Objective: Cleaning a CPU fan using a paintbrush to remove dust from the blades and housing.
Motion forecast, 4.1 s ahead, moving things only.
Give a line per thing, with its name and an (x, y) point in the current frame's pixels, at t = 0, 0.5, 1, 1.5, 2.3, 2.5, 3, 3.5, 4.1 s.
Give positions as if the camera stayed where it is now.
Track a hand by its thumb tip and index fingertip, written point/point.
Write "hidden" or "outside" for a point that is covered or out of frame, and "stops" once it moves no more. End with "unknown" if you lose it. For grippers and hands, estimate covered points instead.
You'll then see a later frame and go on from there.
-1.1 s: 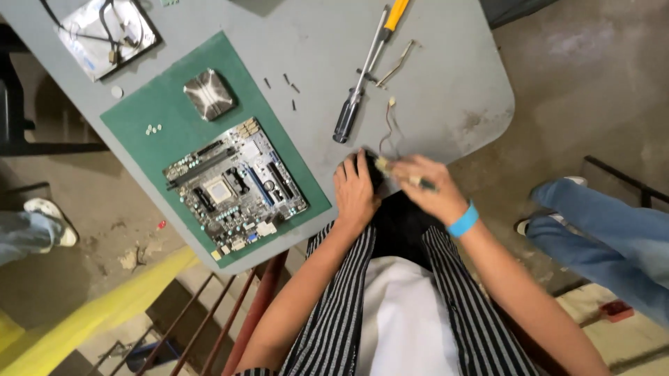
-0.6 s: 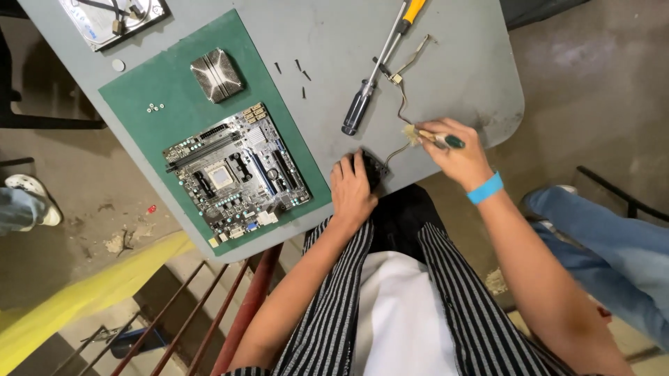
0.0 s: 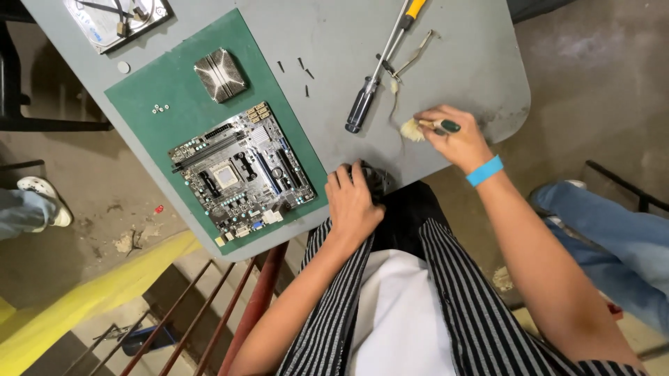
black CPU fan with cable: (371, 182) (370, 176) (370, 176) (375, 190) (384, 174) (374, 169) (376, 176) (383, 178) (388, 179)
wooden paintbrush with green tip: (430, 127) (442, 177) (445, 189) (416, 149) (513, 163) (513, 173) (474, 179) (498, 168) (462, 161)
left hand: (375, 206)/(356, 162) (369, 200)/(361, 156) (365, 196)/(367, 157) (369, 220)/(367, 172) (374, 197)/(395, 159) (367, 185)/(381, 157) (411, 136)/(398, 136) (415, 143)/(421, 133) (412, 155)/(419, 140)
right hand: (419, 129)/(416, 120) (415, 180)/(417, 171) (422, 192)/(420, 184) (411, 149)/(405, 140) (478, 158)/(491, 146) (481, 165)/(489, 158) (454, 172)/(464, 163) (475, 163)/(478, 149) (453, 152)/(452, 135)

